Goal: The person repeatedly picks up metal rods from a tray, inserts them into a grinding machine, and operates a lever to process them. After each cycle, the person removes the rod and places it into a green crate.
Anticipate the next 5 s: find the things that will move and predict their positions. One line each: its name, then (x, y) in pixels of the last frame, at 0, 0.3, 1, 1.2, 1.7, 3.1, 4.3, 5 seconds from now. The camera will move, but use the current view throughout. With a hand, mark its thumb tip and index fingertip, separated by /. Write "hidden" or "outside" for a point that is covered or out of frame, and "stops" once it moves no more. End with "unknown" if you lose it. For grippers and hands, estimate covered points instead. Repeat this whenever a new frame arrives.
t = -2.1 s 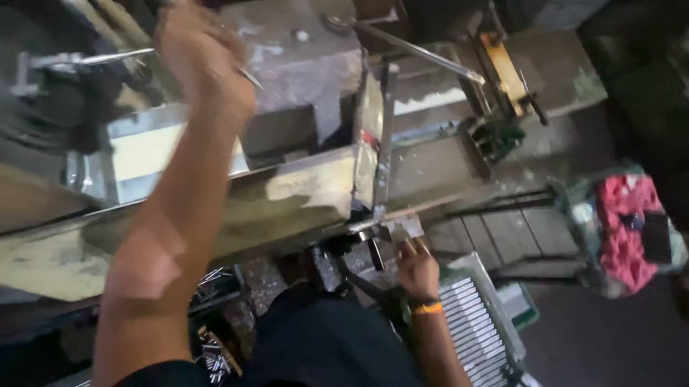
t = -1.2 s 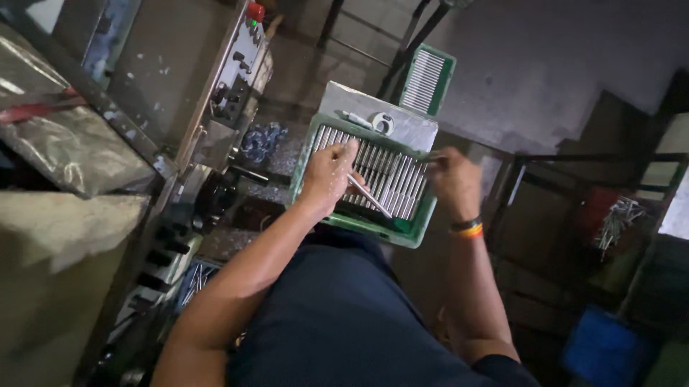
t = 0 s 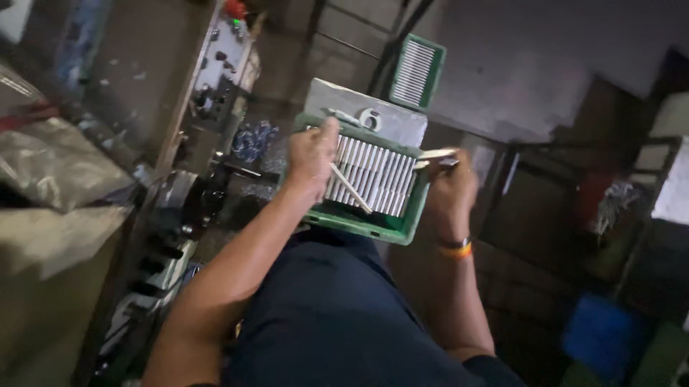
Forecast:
steel rod: (347, 185) (345, 200) (356, 181) (347, 173) (388, 188) hidden hidden hidden
steel rod: hidden hidden hidden hidden hidden outside (209, 382) outside
small metal drive dog clamp: hidden hidden hidden (339, 150) (223, 172) outside (205, 379) hidden
thin metal hex key: hidden hidden hidden hidden hidden hidden (205, 359) (245, 204)
left hand: (334, 118)/(330, 152) (342, 142)/(338, 162) (362, 153)/(341, 174) (336, 121)/(336, 143) (202, 154)/(218, 170) outside outside outside
right hand: (433, 170)/(431, 164) (436, 163)/(448, 159) (368, 165)/(367, 186) (356, 172)/(369, 181) (382, 194)/(393, 170) outside (194, 354)/(209, 359) (233, 175)/(250, 165)

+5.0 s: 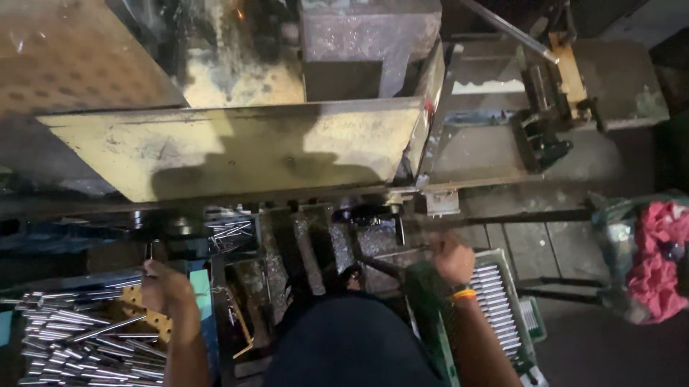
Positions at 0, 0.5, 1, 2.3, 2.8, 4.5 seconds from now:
steel tailstock lever: (511, 29) (511, 29) (511, 29) (511, 29) (486, 26) (502, 32)
steel rod: hidden hidden hidden outside (213, 5) hidden
steel rod: (149, 258) (156, 252) (160, 250) (275, 13) (269, 24) hidden
thin metal hex key: (409, 252) (406, 245) (407, 242) (432, 151) hidden hidden
left hand: (148, 261)/(158, 268) (153, 256)/(160, 275) (155, 254)/(157, 271) outside outside unknown
right hand: (432, 235)/(441, 242) (431, 235)/(440, 240) (431, 233)/(438, 240) (418, 150)/(420, 153) (510, 61)/(533, 44) (433, 240)/(438, 224)

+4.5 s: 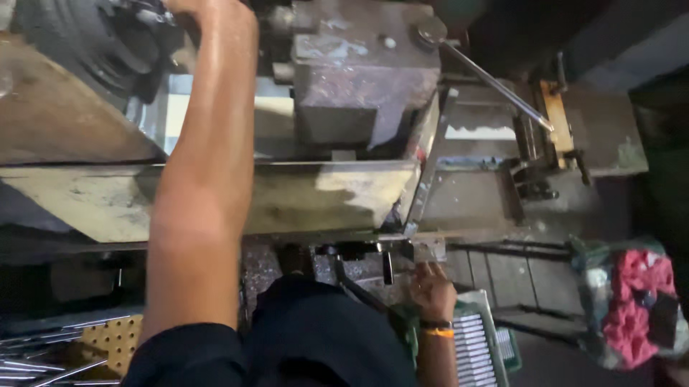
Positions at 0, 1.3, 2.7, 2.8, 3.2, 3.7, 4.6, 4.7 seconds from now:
steel rod: hidden outside outside outside outside (496, 385) hidden hidden
small metal drive dog clamp: hidden hidden hidden hidden hidden (492, 357) (270, 292) (257, 305)
right hand: (418, 286)/(423, 268) outside outside outside outside outside (448, 385)/(458, 380) (422, 356)/(428, 348)

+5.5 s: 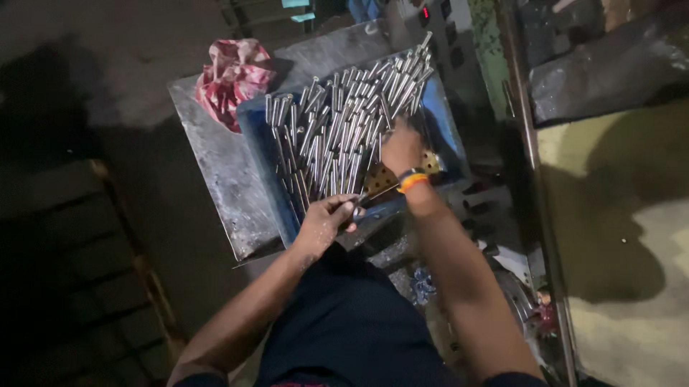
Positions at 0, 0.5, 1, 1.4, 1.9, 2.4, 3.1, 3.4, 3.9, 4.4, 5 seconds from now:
steel rod: (385, 116) (410, 219) (460, 286) (434, 292) (461, 314) (455, 231) (447, 135) (456, 144) (580, 170) outside outside
small metal drive dog clamp: (356, 210) (398, 204) (456, 272) (466, 278) hidden hidden hidden hidden hidden hidden outside
thin metal hex key: (380, 193) (429, 243) (487, 303) (498, 308) (479, 321) outside (501, 377) (500, 379) hidden hidden hidden
left hand: (351, 202)/(360, 200) (400, 195)/(408, 198) (475, 263)/(466, 279) (486, 278)/(470, 287) (475, 333)/(459, 313) (494, 193)/(469, 194) (466, 150)/(437, 157) (479, 159)/(453, 162) outside outside outside
right hand: (388, 135)/(391, 126) (434, 244)/(428, 229) (496, 313)/(483, 306) (509, 324)/(491, 322) (485, 323)/(474, 327) outside outside outside outside outside outside

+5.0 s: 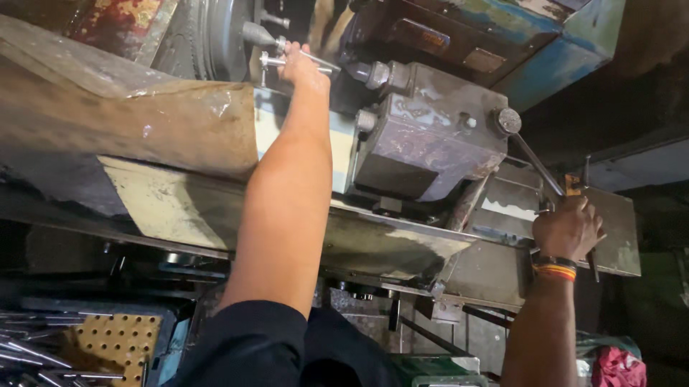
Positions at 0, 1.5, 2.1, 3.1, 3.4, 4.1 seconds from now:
steel tailstock lever: (538, 166) (592, 205) hidden hidden hidden hidden
steel rod: (296, 65) (484, 142) (567, 351) outside outside outside
steel rod: (314, 59) (381, 93) hidden hidden hidden hidden
small metal drive dog clamp: (265, 62) hidden (580, 356) hidden hidden hidden
small metal drive dog clamp: (281, 44) (368, 89) hidden hidden hidden hidden
left hand: (287, 43)/(286, 43) (460, 31)/(463, 49) (518, 343)/(513, 339) outside outside outside
right hand: (557, 211)/(579, 202) (419, 335)/(426, 322) outside/(467, 383) outside outside outside

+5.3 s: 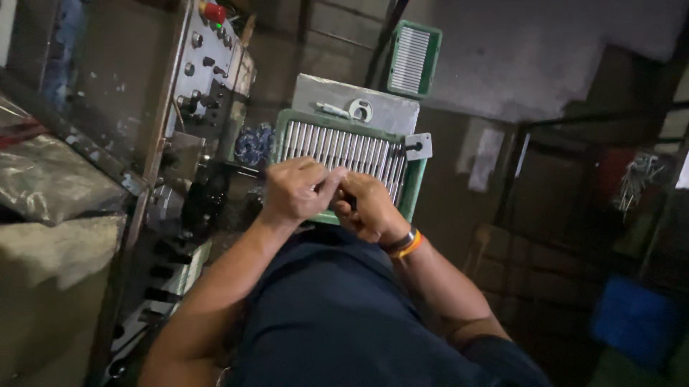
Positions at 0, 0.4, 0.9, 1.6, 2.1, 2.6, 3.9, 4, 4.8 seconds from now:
steel rod: (342, 191) (320, 164) (391, 178) hidden hidden hidden hidden hidden hidden
steel rod: hidden hidden hidden hidden hidden outside (198, 327) (199, 325) (119, 303)
small metal drive dog clamp: hidden (296, 147) (242, 169) (192, 324) outside outside (179, 317) (181, 312) hidden
left hand: (341, 168)/(317, 183) (291, 121)/(297, 140) (225, 148)/(237, 167) (170, 321)/(178, 318) outside outside (162, 312)/(192, 329) (155, 307)/(192, 318) (92, 302)/(115, 305)
right hand: (346, 173)/(340, 189) (320, 171)/(330, 172) (379, 187)/(394, 170) (307, 198)/(311, 192) outside outside (181, 295)/(192, 301) (179, 281)/(196, 292) (110, 245)/(134, 247)

